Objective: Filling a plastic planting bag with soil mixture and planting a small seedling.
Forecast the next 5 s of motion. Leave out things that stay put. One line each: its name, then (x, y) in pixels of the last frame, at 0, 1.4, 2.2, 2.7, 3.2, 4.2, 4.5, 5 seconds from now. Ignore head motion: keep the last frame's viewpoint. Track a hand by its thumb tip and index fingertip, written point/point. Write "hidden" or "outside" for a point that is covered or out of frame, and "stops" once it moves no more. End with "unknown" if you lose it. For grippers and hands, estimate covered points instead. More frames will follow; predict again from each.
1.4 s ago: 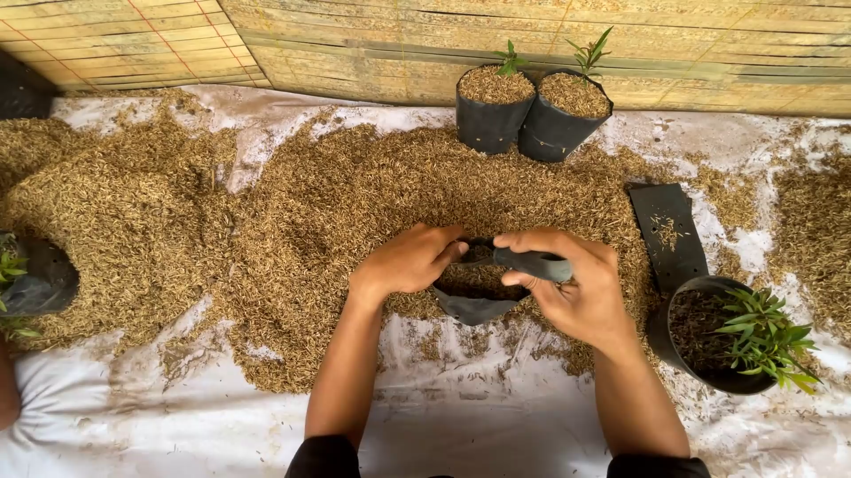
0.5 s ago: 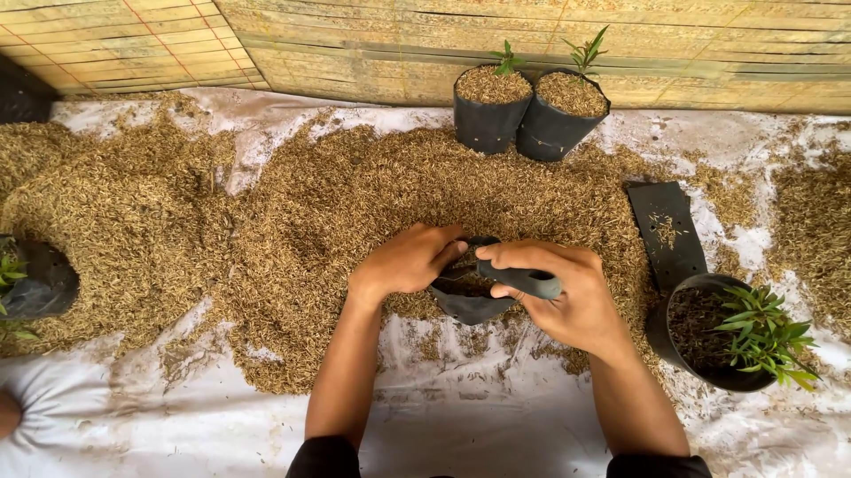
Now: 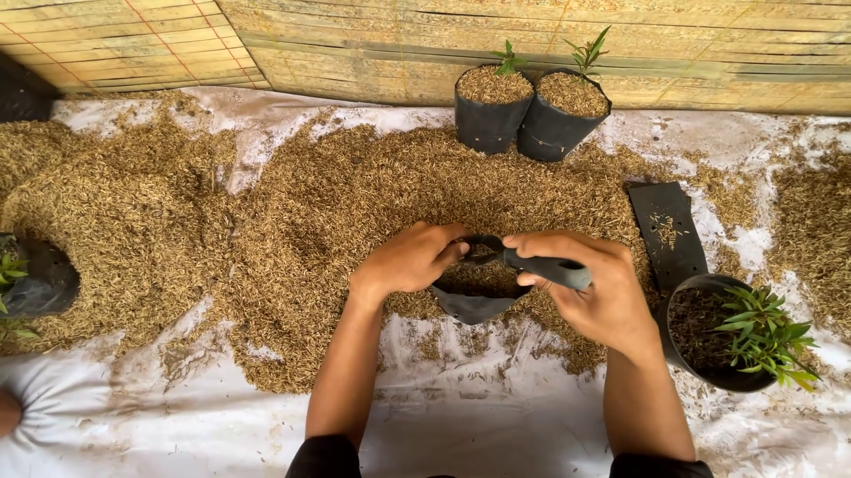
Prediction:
black garden trowel: (516, 259) (525, 282) (528, 272) (573, 199) (564, 200) (586, 227) (551, 218) (544, 219)
right hand: (522, 272)/(516, 255) (531, 289)/(521, 271) (540, 278)/(528, 257) (569, 194)/(586, 178) (572, 189)/(585, 179) (607, 241)/(601, 228) (568, 225)/(564, 219) (559, 227)/(557, 223)

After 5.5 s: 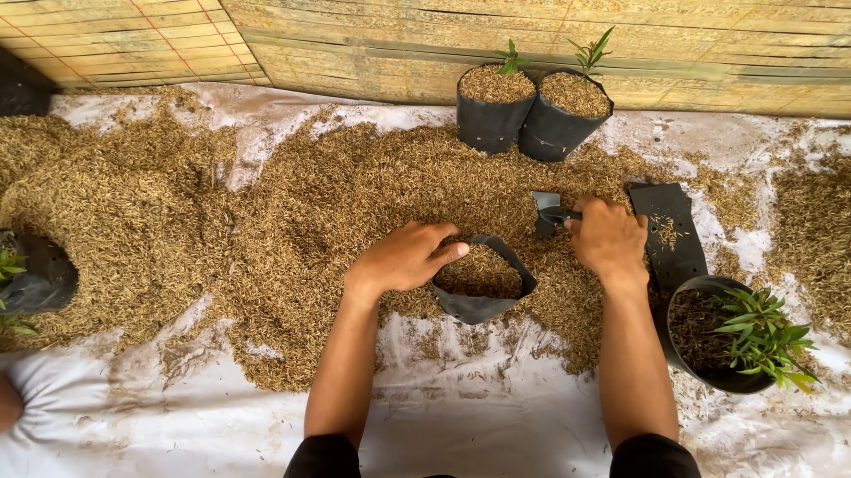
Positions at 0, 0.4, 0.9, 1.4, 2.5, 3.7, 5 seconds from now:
black garden trowel: (557, 215) (551, 215) (553, 214) (558, 214) (542, 249) (544, 220) (538, 214)
right hand: (575, 225)/(578, 218) (567, 225)/(571, 219) (571, 222)/(575, 219) (574, 223)/(577, 215) (556, 250)/(558, 242) (563, 224)/(572, 212) (547, 218)/(551, 213)

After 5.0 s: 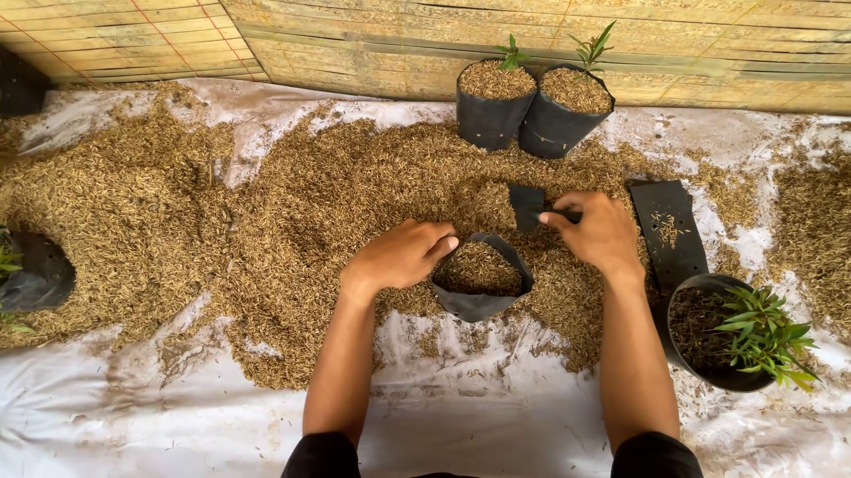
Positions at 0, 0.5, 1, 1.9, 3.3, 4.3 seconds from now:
black garden trowel: (537, 211) (544, 226) (540, 266) (522, 275) (528, 275) (597, 204)
left hand: (445, 243)/(451, 237) (444, 243)/(450, 237) (451, 241)/(444, 260) (448, 247)/(458, 238) (450, 246)/(457, 236) (452, 243)/(446, 262)
right hand: (546, 216)/(550, 211) (559, 235)/(564, 231) (564, 272)/(564, 258) (537, 277)/(547, 278) (540, 265)/(553, 279) (618, 210)/(636, 216)

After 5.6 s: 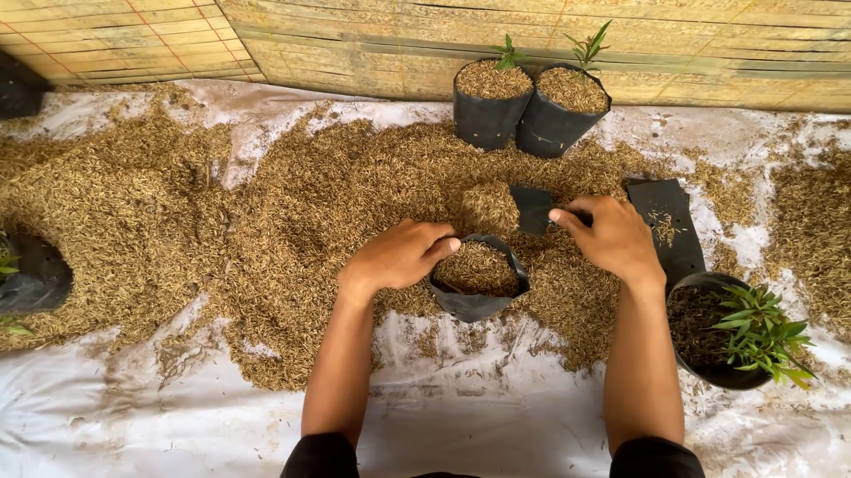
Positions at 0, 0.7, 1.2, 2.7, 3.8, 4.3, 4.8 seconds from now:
black garden trowel: (544, 212) (546, 237) (527, 258) (523, 265) (527, 276) (529, 277) (536, 281)
left hand: (444, 245)/(451, 241) (460, 248)/(460, 245) (482, 213)/(497, 226) (454, 205)/(514, 242) stops
right hand: (559, 215)/(565, 222) (558, 245)/(572, 225) (610, 276)/(549, 269) (557, 246)/(524, 276) (559, 261)/(529, 292) (572, 262)/(547, 291) (603, 266)/(572, 299)

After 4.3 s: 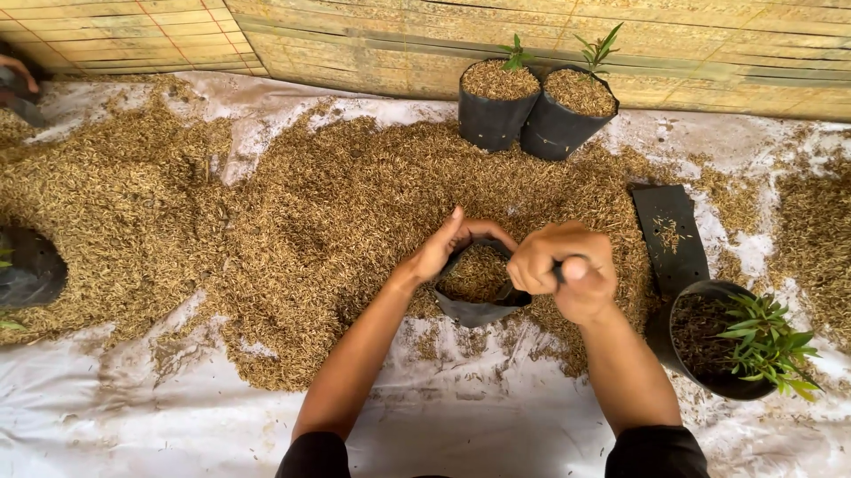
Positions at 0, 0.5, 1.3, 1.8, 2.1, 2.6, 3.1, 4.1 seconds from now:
black garden trowel: (536, 279) (545, 283) (489, 274) (510, 275) (502, 281) (508, 273) (510, 270) (536, 251)
left hand: (460, 206)/(520, 246) (458, 207)/(519, 246) (453, 212)/(488, 239) (458, 205)/(514, 243) stops
right hand: (581, 265)/(553, 293) (615, 270)/(581, 302) (476, 275)/(488, 280) (514, 282)/(503, 261) (503, 290)/(492, 275) (512, 283)/(511, 262) (519, 279)/(516, 258) (540, 258)/(537, 236)

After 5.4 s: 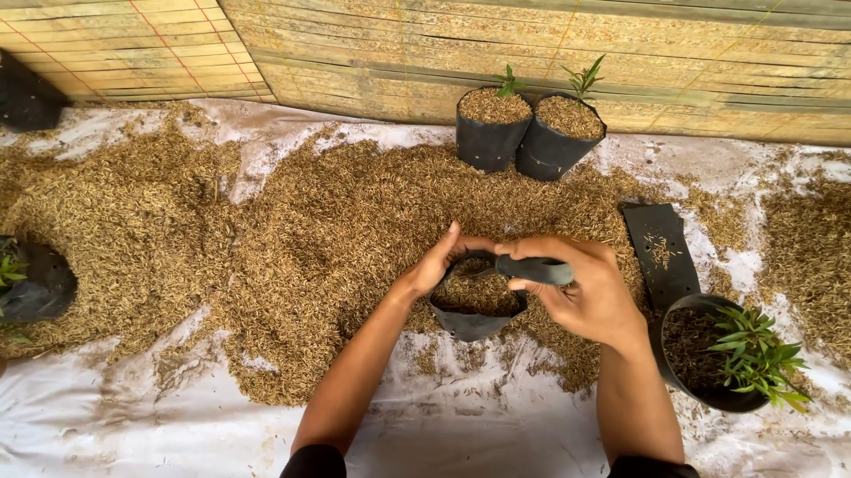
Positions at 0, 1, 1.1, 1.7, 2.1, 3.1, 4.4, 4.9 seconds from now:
black garden trowel: (513, 268) (542, 287) (538, 284) (536, 202) (527, 209) (539, 215) (521, 263) (516, 268)
left hand: (460, 221)/(518, 254) (456, 223)/(514, 262) (458, 222)/(512, 259) (448, 203)/(460, 210) (427, 222)/(435, 209) (451, 219)/(464, 214) (463, 239)/(473, 239) (467, 246)/(481, 244)
right hand: (520, 274)/(509, 257) (549, 297)/(539, 281) (549, 292)/(539, 278) (544, 192)/(551, 193) (540, 197)/(544, 194) (570, 195)/(565, 191) (527, 267)/(528, 253) (520, 273)/(525, 261)

